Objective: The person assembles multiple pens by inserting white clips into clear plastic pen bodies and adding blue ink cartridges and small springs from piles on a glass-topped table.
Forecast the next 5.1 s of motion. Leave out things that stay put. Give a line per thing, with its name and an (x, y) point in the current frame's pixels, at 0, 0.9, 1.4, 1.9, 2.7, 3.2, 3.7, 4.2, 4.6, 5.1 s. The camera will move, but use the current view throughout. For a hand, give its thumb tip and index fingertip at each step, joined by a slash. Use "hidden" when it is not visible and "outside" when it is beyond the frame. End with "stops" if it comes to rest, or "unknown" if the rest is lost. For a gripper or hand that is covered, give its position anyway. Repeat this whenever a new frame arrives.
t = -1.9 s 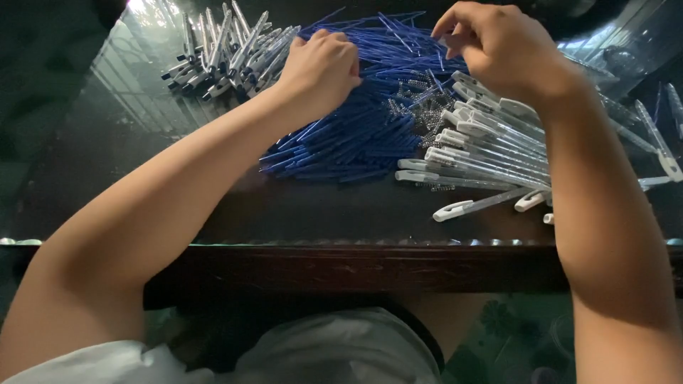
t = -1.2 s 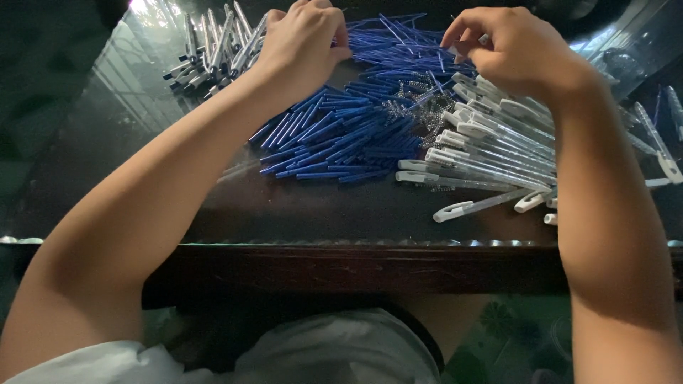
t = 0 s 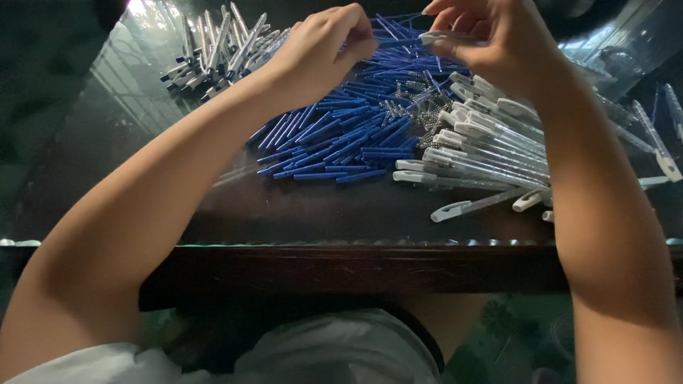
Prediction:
clear pen barrel with white clip: (448, 38) (435, 35) (432, 34) (247, 6) hidden hidden hidden hidden hidden hidden
clear pen barrel with white clip: hidden hidden hidden hidden (464, 15) (439, 87) (444, 72) (437, 63) (437, 65) (433, 70)
small metal spring: hidden hidden hidden hidden hidden (426, 114) (426, 96) (413, 87) hidden hidden
left hand: (370, 44)/(365, 42) (387, 32)/(384, 74) (391, 45)/(386, 50) (196, 43)/(213, 18) (300, 44)/(285, 39) (367, 89)/(336, 94) (385, 92)/(364, 86) (405, 91)/(400, 98) (365, 61)/(367, 88) (389, 59)/(380, 83)
right hand: (435, 54)/(432, 21) (405, 42)/(407, 23) (406, 43)/(406, 23) (461, 82)/(470, 57) (472, 20)/(454, 30) (425, 117)/(430, 114) (434, 100)/(432, 97) (426, 97)/(413, 82) (421, 89)/(419, 86) (422, 91)/(409, 85)

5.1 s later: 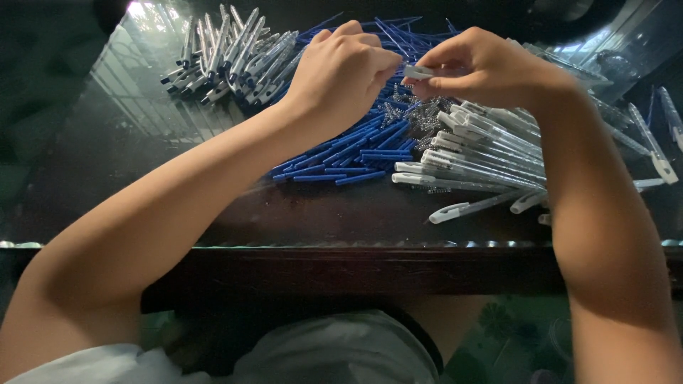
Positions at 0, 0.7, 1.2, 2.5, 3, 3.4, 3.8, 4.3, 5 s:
clear pen barrel with white clip: (431, 74) (433, 78) (436, 27) (440, 55) (452, 57) (448, 65) (448, 68) (454, 64) (453, 48)
blue plastic pen tube: hidden hidden hidden hidden hidden hidden (355, 85) (351, 77) (343, 50)
left hand: (388, 62)/(379, 86) (399, 74)/(402, 79) (318, 66)/(323, 62) (347, 40)/(353, 32) (364, 87)/(361, 70) (353, 95)/(351, 81) (352, 93)/(352, 81) (350, 80)/(345, 78) (356, 51)/(352, 50)
right hand: (420, 94)/(407, 88) (417, 103)/(402, 93) (426, 43)/(406, 48) (425, 69)/(405, 53) (458, 76)/(419, 58) (453, 81)/(414, 69) (450, 84)/(414, 74) (463, 81)/(423, 67) (461, 60)/(430, 48)

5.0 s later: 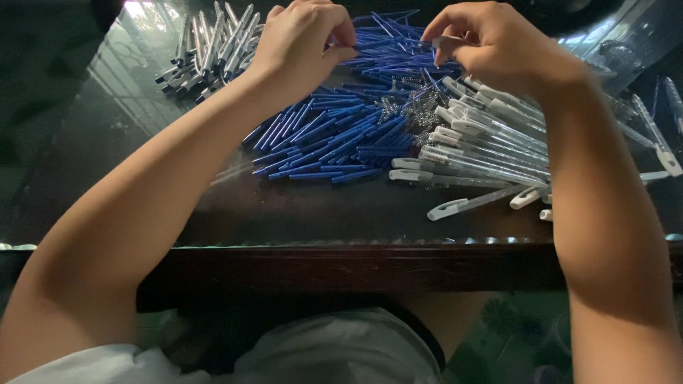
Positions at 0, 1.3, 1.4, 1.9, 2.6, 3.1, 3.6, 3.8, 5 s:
clear pen barrel with white clip: (450, 42) (451, 45) (448, 46) (427, 54) (388, 48) hidden hidden hidden hidden
clear pen barrel with white clip: hidden hidden hidden hidden hidden (478, 93) (455, 40) (443, 79) (449, 60)
blue plastic pen tube: (339, 46) (338, 49) (344, 47) (387, 56) hidden hidden hidden hidden hidden
small metal spring: hidden hidden hidden hidden hidden hidden hidden (417, 116) (418, 102)
left hand: (352, 46)/(348, 45) (349, 49)/(342, 50) (356, 48)/(350, 48) (379, 57)/(379, 49) (366, 29)/(373, 32) (317, 46)/(318, 46) (299, 66)/(293, 58) (334, 78)/(302, 72) (378, 91)/(349, 82)
right hand: (459, 54)/(427, 42) (445, 56)/(419, 47) (439, 58)/(414, 46) (407, 76)/(390, 34) (406, 81)/(391, 23) (458, 89)/(466, 84) (441, 72)/(439, 72) (421, 114)/(427, 119) (425, 105)/(430, 100)

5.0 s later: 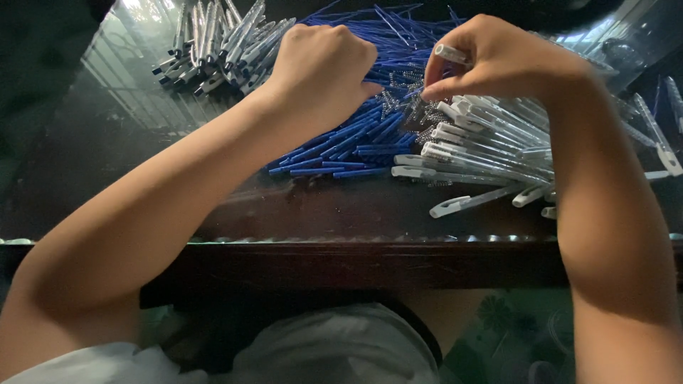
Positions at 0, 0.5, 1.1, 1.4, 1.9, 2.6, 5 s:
clear pen barrel with white clip: (454, 54) (462, 45) (470, 11) (447, 39) (431, 38) (439, 46) (454, 24)
small metal spring: (422, 97) (425, 88) (408, 42) (410, 32) hidden hidden hidden
left hand: (381, 85)/(352, 75) (386, 90)/(361, 80) (399, 47)/(401, 51) (401, 21)/(397, 33) (407, 30)/(402, 35) (407, 36)/(406, 42) unknown
right hand: (429, 100)/(434, 96) (432, 94)/(435, 86) (439, 51)/(416, 37) (420, 59)/(410, 41) (415, 59)/(402, 44) (412, 58)/(401, 41) (450, 34)/(426, 28)

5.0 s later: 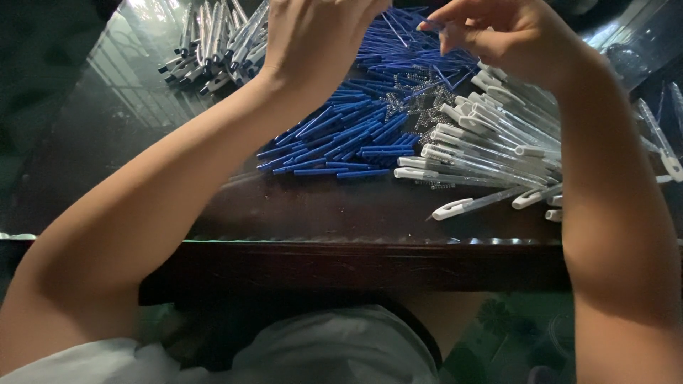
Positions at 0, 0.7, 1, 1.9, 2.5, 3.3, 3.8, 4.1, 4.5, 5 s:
clear pen barrel with white clip: (459, 28) (469, 42) (468, 43) (467, 44) (433, 44) (434, 41) (431, 39) (410, 20) hidden hidden
blue plastic pen tube: hidden (321, 79) (336, 60) (355, 50) (390, 34) hidden hidden hidden hidden hidden
right hand: (454, 38)/(430, 31) (447, 56)/(423, 51) (447, 56)/(424, 52) (448, 54)/(425, 51) (415, 57)/(411, 33) (399, 56)/(411, 31) (405, 42)/(415, 22) (395, 62)/(406, 26) (489, 70)/(504, 44) (509, 60)/(524, 54)

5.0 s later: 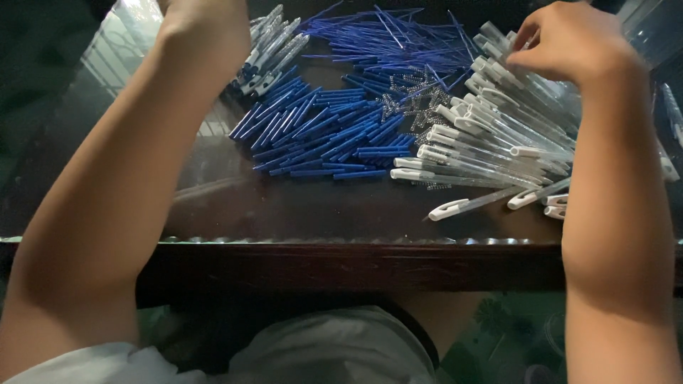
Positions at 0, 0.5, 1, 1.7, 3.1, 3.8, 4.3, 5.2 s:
clear pen barrel with white clip: (516, 45) (446, 71) (457, 61) (433, 25) (451, 59) (442, 58) (443, 61) (472, 21)
blue plastic pen tube: hidden hidden hidden hidden (347, 104) (367, 81) (371, 76) hidden
thin blue ink refill: hidden hidden hidden hidden (430, 74) (399, 73) (393, 76) hidden
small metal spring: hidden (433, 101) (449, 82) (401, 18) hidden hidden hidden hidden
left hand: (193, 46)/(210, 60) (290, 52)/(283, 54) (328, 55)/(295, 58) (387, 16)/(387, 19) (344, 104)/(332, 92) (367, 89)/(357, 79) (368, 82)/(363, 73) (377, 31)/(378, 26)
right hand: (506, 62)/(520, 56) (436, 100)/(455, 94) (453, 84)/(462, 84) (435, 44)/(414, 47) (456, 83)/(434, 67) (411, 86)/(401, 74) (410, 89)/(400, 80) outside/(454, 6)

